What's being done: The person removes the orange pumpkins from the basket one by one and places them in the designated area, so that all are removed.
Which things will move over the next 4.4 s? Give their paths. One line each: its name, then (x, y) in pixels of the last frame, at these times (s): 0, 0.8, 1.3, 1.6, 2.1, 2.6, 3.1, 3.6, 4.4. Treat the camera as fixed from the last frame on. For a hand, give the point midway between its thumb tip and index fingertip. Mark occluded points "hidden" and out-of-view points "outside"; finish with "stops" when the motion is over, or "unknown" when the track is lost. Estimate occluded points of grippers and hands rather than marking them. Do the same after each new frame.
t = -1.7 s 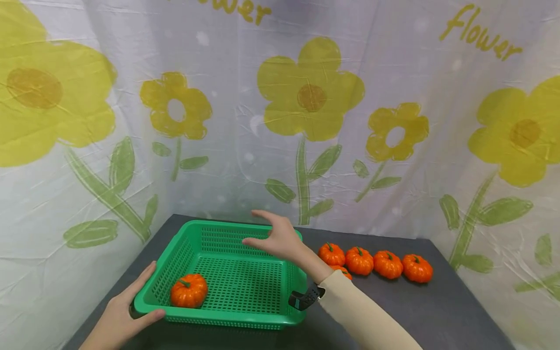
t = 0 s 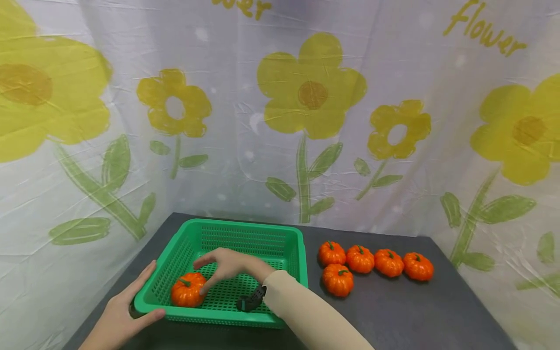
small orange pumpkin: (188, 291) (189, 292) (191, 289) (193, 282) (197, 269) (216, 262) (235, 263) (264, 265) (322, 264)
right hand: (192, 277) (191, 285) (193, 282) (195, 275) (199, 264) (217, 258) (237, 260) (264, 262) (323, 263)

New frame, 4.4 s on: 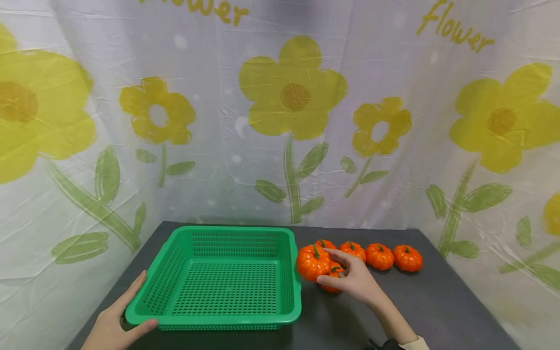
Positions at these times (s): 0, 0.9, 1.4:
small orange pumpkin: (313, 262) (357, 268) (371, 278)
right hand: (315, 262) (357, 269) (370, 279)

